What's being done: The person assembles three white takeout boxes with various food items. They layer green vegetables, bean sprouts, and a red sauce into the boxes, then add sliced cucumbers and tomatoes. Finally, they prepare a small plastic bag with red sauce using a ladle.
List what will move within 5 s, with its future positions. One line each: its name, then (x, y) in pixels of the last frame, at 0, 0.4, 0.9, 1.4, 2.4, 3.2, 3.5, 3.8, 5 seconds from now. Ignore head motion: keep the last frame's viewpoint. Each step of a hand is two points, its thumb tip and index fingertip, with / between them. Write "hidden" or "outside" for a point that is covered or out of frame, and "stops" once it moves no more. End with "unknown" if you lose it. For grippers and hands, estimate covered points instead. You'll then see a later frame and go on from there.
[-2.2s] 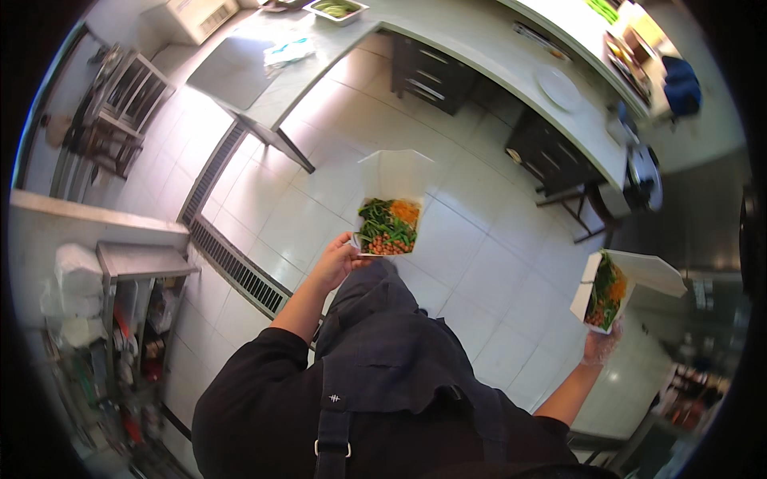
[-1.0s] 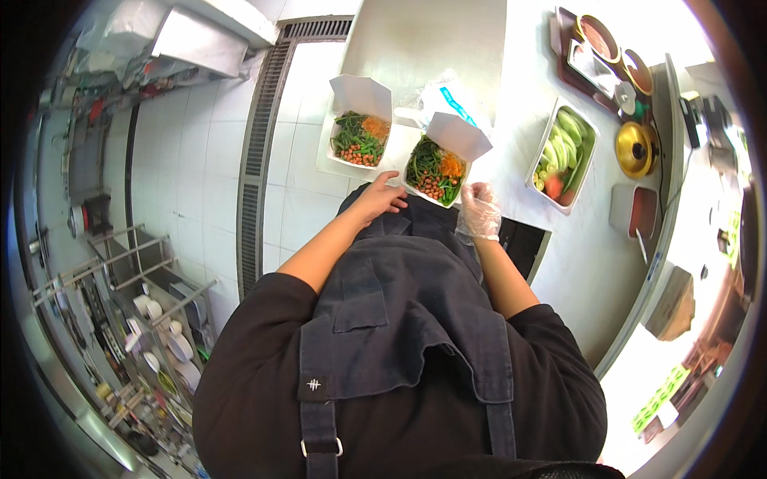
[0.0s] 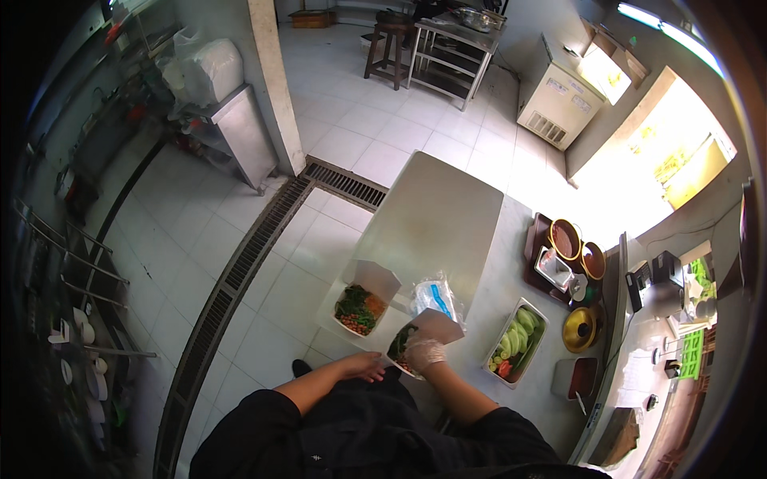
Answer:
white takeout box of vegetables: hidden hidden hidden (49, 326) (55, 315) (103, 298) (153, 354) (198, 400) (473, 380)
left hand: (381, 362)/(385, 362) (276, 383)/(285, 385) (221, 386)/(229, 389) (201, 405)/(207, 403) (74, 339)/(78, 337) (129, 310)/(137, 310) (177, 336)/(187, 340) (227, 369)/(233, 377) (434, 381)/(432, 366)
right hand: (412, 351)/(414, 348) (396, 326)/(406, 329) (174, 297)/(178, 293) (88, 292)/(90, 289) (102, 304)/(109, 306) (157, 347)/(170, 348) (201, 383)/(218, 380) (248, 423)/(260, 419) (453, 389)/(455, 385)

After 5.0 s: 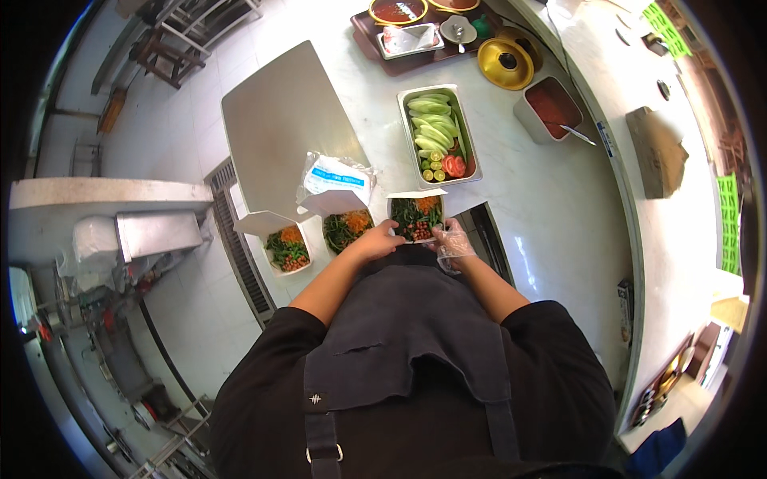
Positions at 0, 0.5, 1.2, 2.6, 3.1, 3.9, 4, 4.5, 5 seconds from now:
white takeout box of vegetables: (417, 217) (413, 213) (412, 205) (412, 189) stops
metal tray of cucumber and tomato slices: (436, 134) (436, 134) (444, 124) stops
lime half: hidden hidden hidden hidden (416, 178) (387, 184) stops
left hand: (403, 241)/(396, 227) (407, 234)/(401, 240) (400, 229)/(398, 233) (327, 342)/(329, 349) (322, 319)/(325, 325) (324, 324)/(327, 329) (322, 322)/(324, 328) (318, 326)/(320, 333) (336, 322)/(340, 328)
right hand: (433, 228)/(438, 220) (449, 201)/(448, 207) (491, 141)/(492, 145) (468, 152)/(471, 144) (415, 179)/(416, 171) (367, 220)/(374, 215) (348, 224)/(354, 218) (352, 219)/(358, 216) (468, 151)/(480, 152)

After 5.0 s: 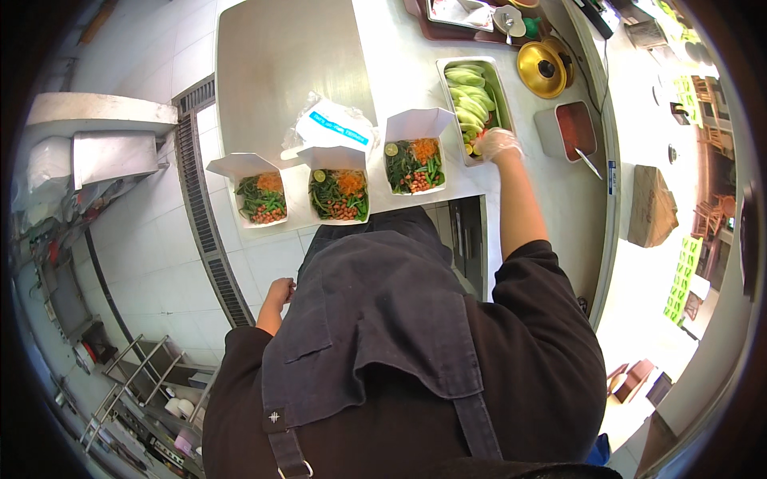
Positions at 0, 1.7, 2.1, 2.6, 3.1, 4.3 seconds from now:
white takeout box of vegetables: (260, 196) (268, 189) (281, 190) (301, 191) (306, 183) (306, 183)
white takeout box of vegetables: (338, 192) (338, 192) (338, 192) (354, 174) (362, 168) (362, 168)
lime half: hidden (262, 178) (280, 175) stops
left hand: (292, 278)/(295, 285) (265, 215)/(263, 194) unknown
right hand: (480, 140)/(490, 143) (272, 204)/(285, 201) (387, 208)/(399, 213) (385, 194)/(390, 190) (420, 192)/(417, 181) (527, 184)/(508, 175)

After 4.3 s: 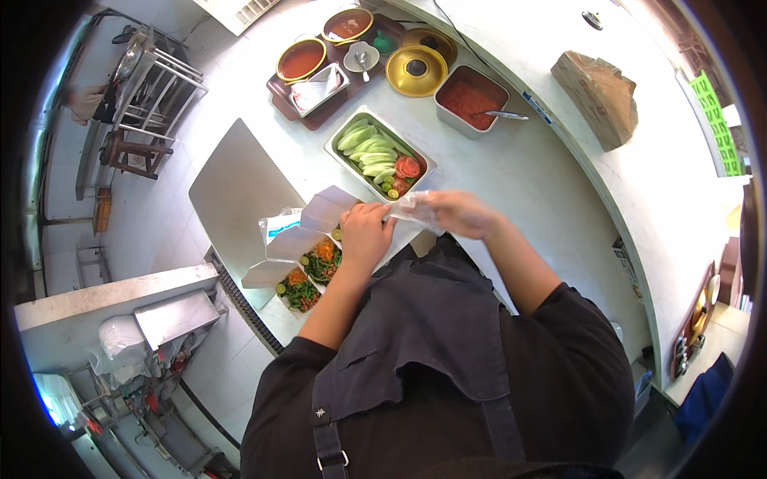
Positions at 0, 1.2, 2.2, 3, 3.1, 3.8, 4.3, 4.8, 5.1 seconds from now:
orange-printed packet of plastic bags: (318, 89) (318, 89) (318, 90) (480, 114) (500, 136) (318, 53) (319, 92) (314, 47) (471, 119)
clear plastic glove: (415, 210) (444, 138) hidden (447, 160) stops
left hand: (394, 221)/(391, 212) (416, 239)/(423, 211) (374, 351)/(373, 347) (351, 323)/(354, 319) (349, 322)/(352, 318) (356, 356)/(359, 351) (382, 363)/(384, 359) (362, 351)/(364, 347) (344, 341)/(347, 336)
right hand: (428, 196)/(409, 200) (440, 153)/(432, 136) (335, 72)/(339, 72) (522, 102)/(511, 87) (534, 126)/(524, 111) (351, 34)/(345, 30) (335, 79)/(344, 75) (348, 34)/(350, 30) (496, 97)/(490, 88)

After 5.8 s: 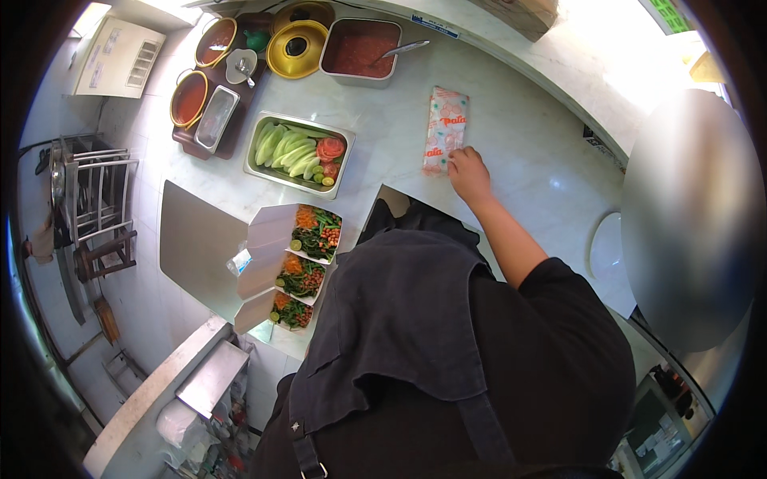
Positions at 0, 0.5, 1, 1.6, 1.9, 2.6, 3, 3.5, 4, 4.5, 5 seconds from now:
orange-printed packet of plastic bags: (446, 131) (445, 126) (457, 123) (434, 142) stops
small clear plastic bag: hidden hidden hidden (402, 145) (371, 161) (332, 174) (368, 141) (354, 170) (346, 177) (349, 178) (346, 168)
left hand: (332, 340)/(334, 335) (349, 341)/(350, 335) (346, 298)/(349, 291) (337, 187)/(334, 160) (332, 169)/(339, 170) (310, 186)/(313, 192) (315, 190)/(316, 193) (353, 193)/(349, 195) (334, 178)/(336, 177) (331, 168)/(342, 163) (353, 175)/(339, 171)
right hand: (451, 163)/(452, 156) (446, 129)/(452, 128) (469, 116)/(471, 115) (431, 107)/(423, 120) (395, 114)/(380, 126) (420, 138)/(395, 124) (413, 120)/(416, 123) (365, 166)/(375, 166) (363, 173)/(369, 166) (360, 158)/(366, 151) (358, 166)/(365, 165)

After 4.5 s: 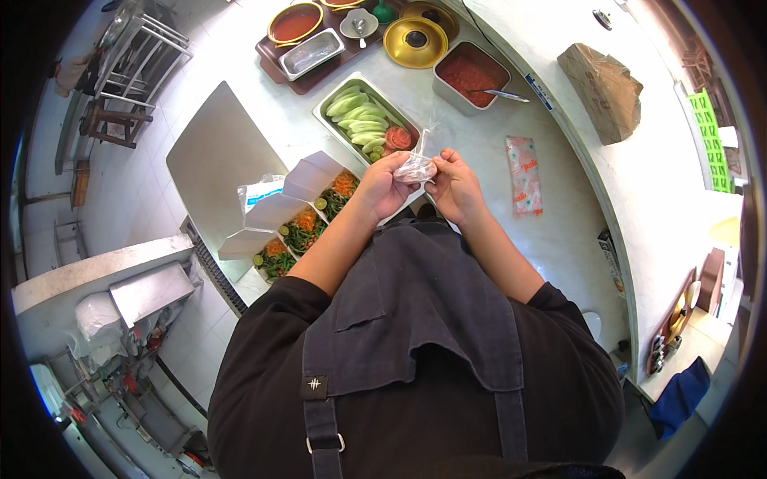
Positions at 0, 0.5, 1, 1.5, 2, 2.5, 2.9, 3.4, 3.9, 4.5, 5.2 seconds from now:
small clear plastic bag: (415, 169) (416, 160) (414, 162) (410, 178) (407, 199) (411, 197) (392, 190) (401, 191) (411, 191) (380, 189) (408, 203)
metal container of red sauce with spoon: (471, 77) (471, 77) (471, 77) (471, 77) (471, 77) (471, 77) (471, 77) (475, 90) (485, 136) stops
clear plastic glove: (436, 129) (436, 129) (436, 129) (436, 129) (436, 129) (436, 129) (436, 129) (436, 129) (436, 129) (433, 151) (431, 143)
left hand: (403, 152)/(415, 153) (420, 168)/(409, 158) (402, 161)/(398, 155) (406, 176)/(400, 167) (411, 217)/(428, 194) (417, 221)/(425, 193) (405, 214)/(401, 188) unknown
right hand: (436, 158)/(443, 155) (428, 163)/(432, 166) (428, 174)/(431, 158) (419, 193)/(416, 184) (421, 213)/(413, 208) (426, 222)/(411, 214) (457, 129)/(457, 131) (488, 119)/(483, 125) (497, 176)/(493, 187) (425, 175)/(427, 158) (421, 225)/(408, 215)

